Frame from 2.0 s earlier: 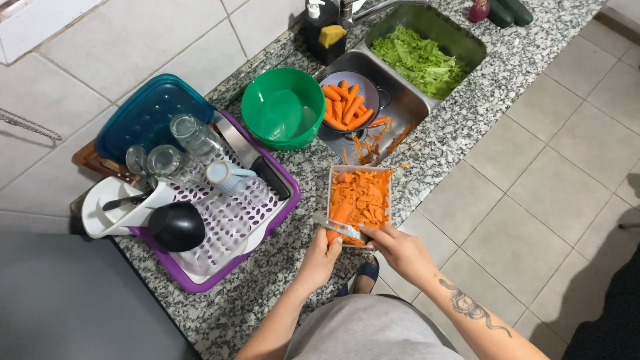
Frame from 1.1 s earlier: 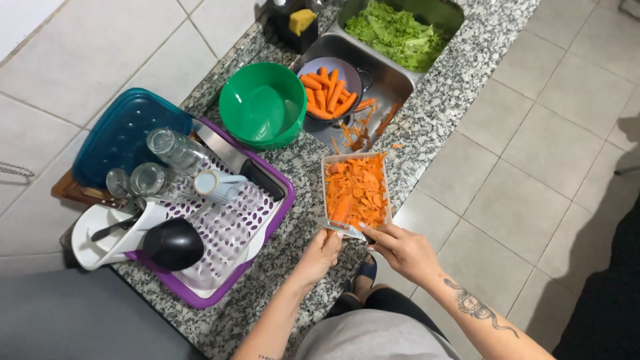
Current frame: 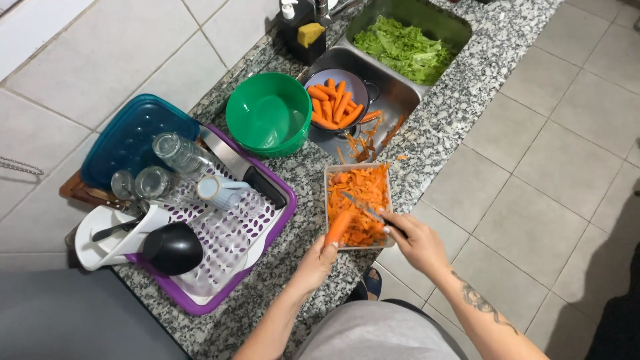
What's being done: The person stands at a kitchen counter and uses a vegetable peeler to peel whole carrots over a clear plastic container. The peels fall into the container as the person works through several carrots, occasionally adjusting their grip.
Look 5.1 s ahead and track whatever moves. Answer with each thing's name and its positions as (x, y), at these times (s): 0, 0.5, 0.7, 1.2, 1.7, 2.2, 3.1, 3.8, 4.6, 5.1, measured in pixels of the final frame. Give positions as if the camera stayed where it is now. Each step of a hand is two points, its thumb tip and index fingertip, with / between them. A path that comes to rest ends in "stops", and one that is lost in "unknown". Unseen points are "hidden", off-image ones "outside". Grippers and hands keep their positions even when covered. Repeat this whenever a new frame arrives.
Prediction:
black-handled knife: (374, 214) (379, 208) (370, 212) (365, 206) (375, 203) (377, 200) (355, 236) (367, 206) (364, 194) (361, 226)
large carrot: (338, 229) (338, 227) (338, 224) (346, 230) (339, 229) (337, 229) (335, 220) (333, 222) (351, 232) (337, 230)
left hand: (336, 241)/(344, 244) (332, 238)/(346, 244) (336, 237)/(346, 245) (345, 243)/(351, 245) (341, 246)/(337, 247) (335, 243)/(339, 253) (331, 233)/(337, 245) (330, 235)/(339, 246) (352, 246)/(350, 245) (337, 233)/(341, 241)
right hand: (386, 230)/(380, 214) (387, 228)/(382, 213) (381, 228)/(376, 213) (360, 215)/(360, 209) (386, 220)/(380, 205) (387, 220)/(384, 205) (369, 243)/(360, 229) (383, 222)/(376, 208) (367, 207)/(365, 218) (380, 238)/(372, 221)

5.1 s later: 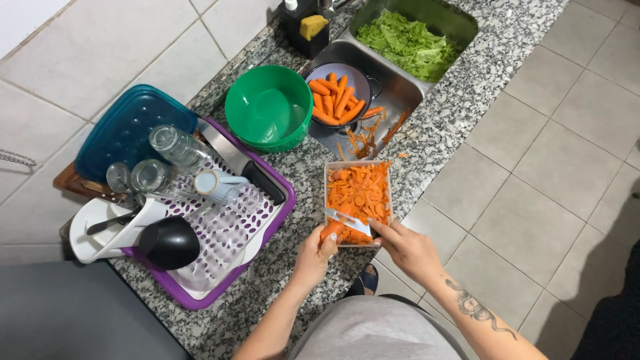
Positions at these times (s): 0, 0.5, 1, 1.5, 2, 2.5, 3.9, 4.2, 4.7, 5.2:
black-handled knife: (359, 226) (353, 228) (372, 208) (357, 218) (355, 222) (380, 204) (360, 225) (377, 204) (384, 212) (379, 205)
left hand: (335, 232)/(338, 240) (326, 227)/(337, 239) (330, 232)/(340, 243) (347, 217)/(336, 225) (345, 233)/(341, 224) (346, 239)/(350, 230) (344, 237)/(348, 228) (344, 242)/(349, 233) (336, 232)/(344, 229) (336, 237)/(347, 245)
right hand: (378, 238)/(371, 221) (370, 242)/(364, 224) (385, 220)/(377, 209) (348, 232)/(349, 226) (366, 233)/(365, 214) (390, 220)/(390, 204) (373, 238)/(372, 218) (385, 218)/(385, 209) (395, 229)/(403, 229) (387, 222)/(391, 208)

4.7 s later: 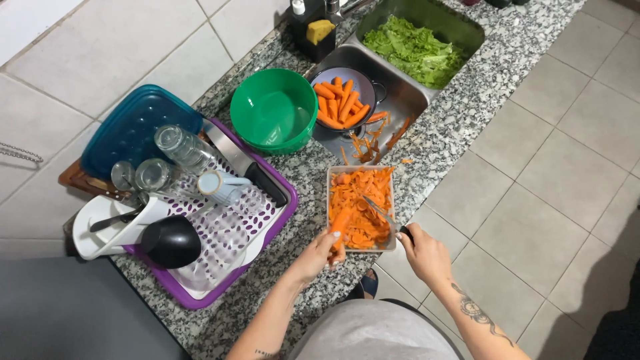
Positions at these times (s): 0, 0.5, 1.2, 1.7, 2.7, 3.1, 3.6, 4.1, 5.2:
black-handled knife: (387, 217) (382, 210) (358, 229) (386, 206) (377, 209) (366, 203) (370, 214) (373, 217) (380, 208)
large carrot: (339, 229) (341, 233) (339, 232) (341, 234) (342, 234) (349, 237) (341, 231) (337, 235) (343, 235)
left hand: (338, 236)/(346, 233) (338, 241)/(349, 249) (345, 238)/(349, 240) (341, 244)/(343, 255) (337, 241)/(343, 256) (353, 247)/(350, 241) (345, 244)/(338, 253) (342, 243)/(337, 253) (347, 246)/(342, 263)
right hand: (398, 235)/(405, 234) (390, 226)/(393, 213) (374, 238)/(371, 223) (398, 220)/(399, 207) (388, 225)/(388, 213) (355, 218)/(361, 231) (384, 232)/(385, 217) (388, 228)/(387, 214) (393, 217)/(387, 215)

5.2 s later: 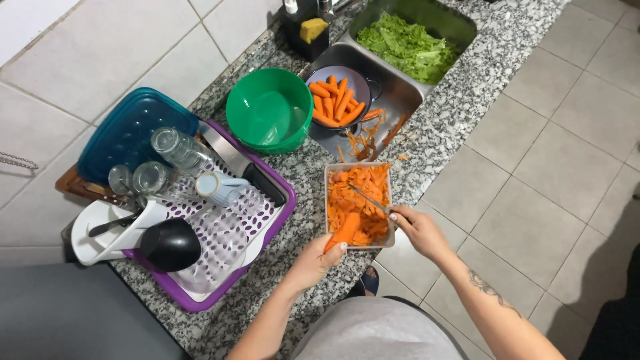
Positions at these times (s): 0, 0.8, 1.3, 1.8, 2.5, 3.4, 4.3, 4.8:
black-handled knife: (379, 206) (360, 203) (382, 202) (372, 215) (377, 205) (374, 209) (368, 216) (382, 206)
left hand: (347, 244)/(342, 261) (349, 245)/(342, 253) (343, 243)/(341, 244) (341, 244)/(339, 246) (342, 240)/(344, 250) (342, 250)/(340, 248) (340, 246)/(348, 248) (343, 242)/(348, 250)
right hand: (392, 215)/(385, 212) (360, 223)/(364, 226) (391, 221)/(391, 208) (391, 222)/(383, 211) (390, 220)/(389, 206) (390, 221)/(385, 211) (387, 227)/(382, 215) (391, 218)/(385, 215)

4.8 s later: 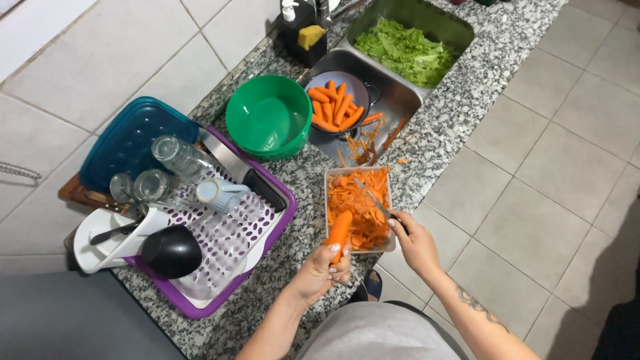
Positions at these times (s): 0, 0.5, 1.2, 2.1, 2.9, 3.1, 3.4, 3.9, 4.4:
black-handled knife: (381, 207) (375, 197) (420, 192) (426, 212) (356, 216) (359, 215) (353, 209) (344, 205) (350, 216)
large carrot: (338, 235) (355, 230) (386, 206) hidden hidden hidden hidden hidden hidden
small carrot piece: (340, 182) (340, 182) (340, 182) (342, 182) (349, 234) (353, 235) (351, 229) (340, 223) (347, 232)
left hand: (342, 245)/(348, 253) (336, 220)/(344, 228) (346, 231)/(336, 219) (341, 190)/(337, 179) (359, 243)/(351, 222) (365, 247)/(355, 225) (361, 238)/(349, 223) (346, 225)/(339, 220) (348, 239)/(347, 221)
right hand: (391, 220)/(385, 216) (362, 226)/(363, 213) (404, 199)/(402, 201) (436, 233)/(427, 231) (350, 245)/(367, 225) (351, 242)/(366, 226) (356, 225)/(362, 233) (353, 212)/(352, 233) (347, 238)/(360, 225)

